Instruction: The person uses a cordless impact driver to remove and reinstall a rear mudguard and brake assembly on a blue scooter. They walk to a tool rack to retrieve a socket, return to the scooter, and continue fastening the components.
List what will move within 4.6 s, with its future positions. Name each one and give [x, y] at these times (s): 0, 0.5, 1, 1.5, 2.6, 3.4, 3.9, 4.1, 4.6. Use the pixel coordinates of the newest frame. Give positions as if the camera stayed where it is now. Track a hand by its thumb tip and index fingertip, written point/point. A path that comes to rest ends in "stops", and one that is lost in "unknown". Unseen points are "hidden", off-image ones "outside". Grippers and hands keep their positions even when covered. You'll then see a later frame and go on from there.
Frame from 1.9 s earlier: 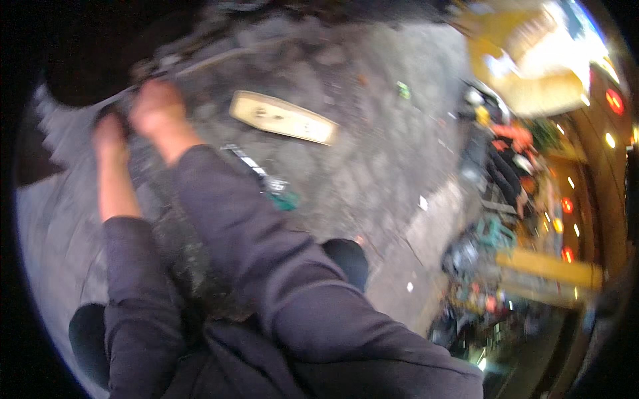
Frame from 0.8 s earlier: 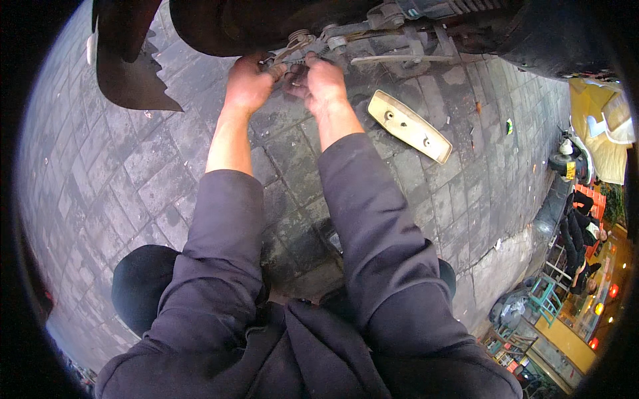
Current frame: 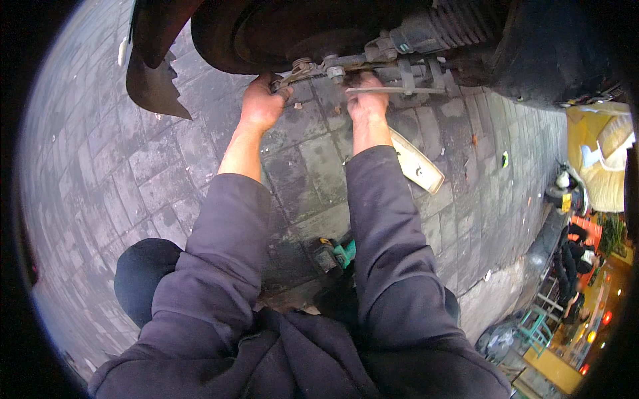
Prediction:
green cordless impact driver: [341, 253] [341, 253] [341, 253] [341, 253] [341, 253] [341, 253] [370, 226] [370, 224] [356, 236]
brake cable with threaded rod: [318, 73] [335, 70] [334, 71] [341, 70] [405, 93] [332, 95] stops
left hand: [287, 91]/[279, 79] [299, 85]/[295, 86] [263, 109]/[265, 111] [316, 80]/[321, 79] [382, 78]/[385, 79] [388, 146]/[386, 150] [332, 146]/[328, 148] [325, 153]/[319, 155] [288, 123]/[289, 122]
right hand: [366, 71]/[361, 67] [368, 68]/[367, 62] [365, 67]/[363, 62] [378, 67]/[380, 63] [421, 82]/[422, 80] [437, 152]/[432, 155] [354, 235]/[361, 236] [345, 232]/[353, 230] [338, 247]/[345, 239]

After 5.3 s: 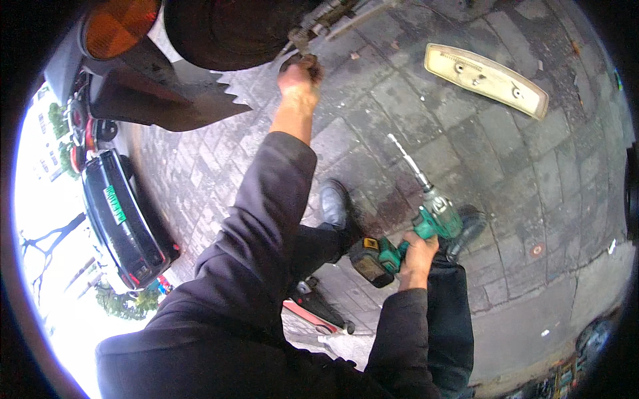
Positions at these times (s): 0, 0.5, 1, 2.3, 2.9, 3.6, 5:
green cordless impact driver: [433, 221] [432, 222] [434, 220] [405, 295] [226, 302] [117, 196] outside
left hand: [308, 60]/[306, 55] [312, 59]/[307, 53] [308, 59]/[310, 60] [346, 145]/[369, 155] [165, 242]/[166, 241] [99, 163]/[99, 163] unknown
right hand: [408, 232]/[419, 221] [406, 234]/[418, 223] [406, 232]/[419, 220] [352, 305]/[376, 293] [191, 326]/[198, 311] [98, 203]/[98, 180] [114, 5]/outside

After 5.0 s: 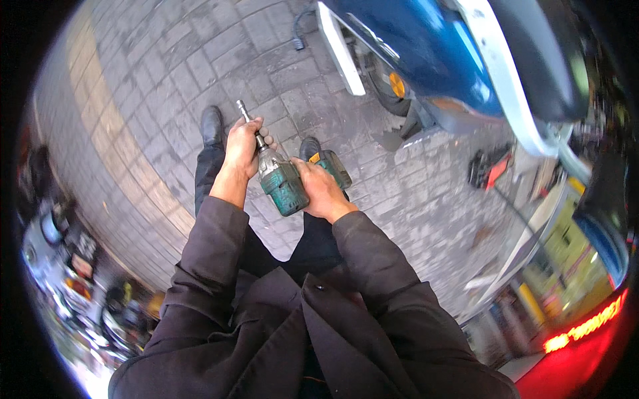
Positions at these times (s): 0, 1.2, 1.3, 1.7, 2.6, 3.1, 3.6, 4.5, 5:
green cordless impact driver: [284, 184] [271, 109] [271, 108] [274, 102] [271, 96] [269, 93] [273, 109] [264, 64] [268, 61]
left hand: [260, 120]/[261, 119] [317, 95]/[315, 94] [319, 93]/[318, 91] [320, 86]/[319, 85] [323, 79]/[319, 82] [327, 57]/[323, 53] [330, 49]/[346, 49] [309, 31]/[309, 33] [335, 6]/[340, 6]
right hand: [299, 195]/[294, 160] [269, 119]/[284, 107] [272, 117]/[286, 105] [274, 115]/[289, 102] [273, 108]/[286, 99] [268, 108]/[281, 101] [273, 121]/[284, 116] [267, 84]/[279, 72] [268, 75]/[278, 68]

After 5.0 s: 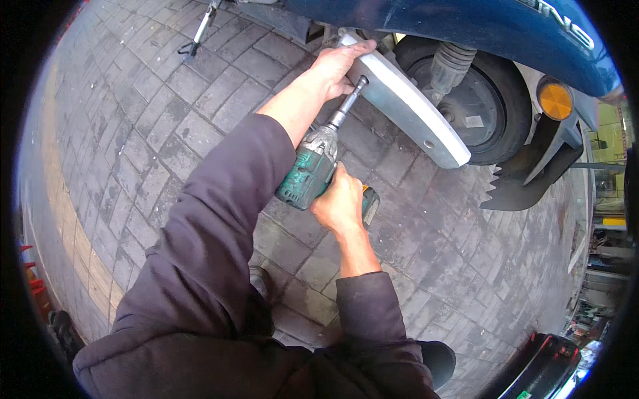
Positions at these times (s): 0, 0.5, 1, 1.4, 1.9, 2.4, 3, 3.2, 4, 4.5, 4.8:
green cordless impact driver: [310, 172] [279, 202] [310, 221] [362, 184] [362, 183] [366, 181] [342, 207] [321, 236] [363, 253] stops
silver swingarm cover: [404, 102] [386, 124] [258, 122] [228, 130] [233, 126] stops
left hand: [373, 40]/[367, 49] [337, 62]/[336, 66] [201, 118]/[213, 124] [179, 138]/[189, 144] [286, 124]/[289, 122] [413, 136]/[413, 139] [381, 135]/[384, 132] [340, 166]/[343, 165] [370, 178]/[373, 167] [343, 215]/[350, 205] [288, 147]/[288, 134]
right hand: [321, 192]/[331, 175] [302, 223]/[311, 191] [327, 242]/[335, 216] [369, 208]/[385, 191] [365, 194]/[382, 184] [351, 189]/[368, 179] [355, 222]/[363, 202] [341, 247]/[346, 230] [361, 269]/[378, 261] stops

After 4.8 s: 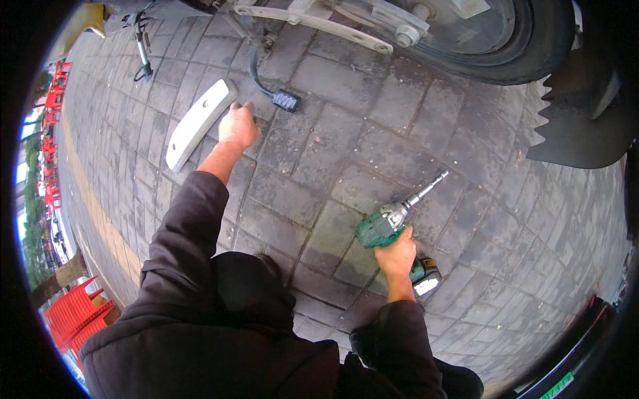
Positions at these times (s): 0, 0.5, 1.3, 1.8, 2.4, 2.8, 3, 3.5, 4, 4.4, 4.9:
green cordless impact driver: [382, 225] [380, 227] [269, 219] [237, 196] stops
left hand: [259, 121]/[255, 107] [339, 67]/[337, 48] [285, 209]/[283, 180] [233, 177]/[231, 160] [186, 214]/[184, 203] [178, 221]/[176, 210] [168, 212]/[165, 198] [237, 195]/[229, 144] [353, 375]/[352, 351] outside outside
right hand: [381, 246]/[402, 233] [380, 245]/[400, 233] [286, 232]/[301, 208] [489, 78]/[537, 80] outside outside/[534, 4] [523, 20]/[543, 31] [508, 115]/[511, 114] [495, 269]/[487, 261] outside outside

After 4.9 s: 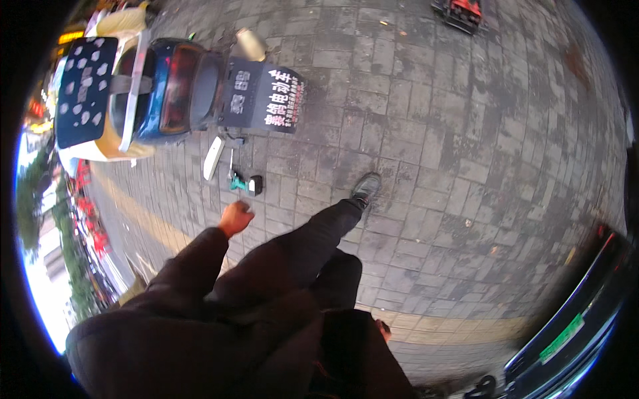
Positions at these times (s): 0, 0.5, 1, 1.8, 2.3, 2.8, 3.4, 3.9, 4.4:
left hand: [252, 214]/[247, 208] [289, 161]/[281, 159] [288, 102]/[286, 108] outside outside unknown
right hand: [378, 321]/[376, 321] [480, 270]/[479, 272] [537, 94]/[537, 100] outside outside unknown

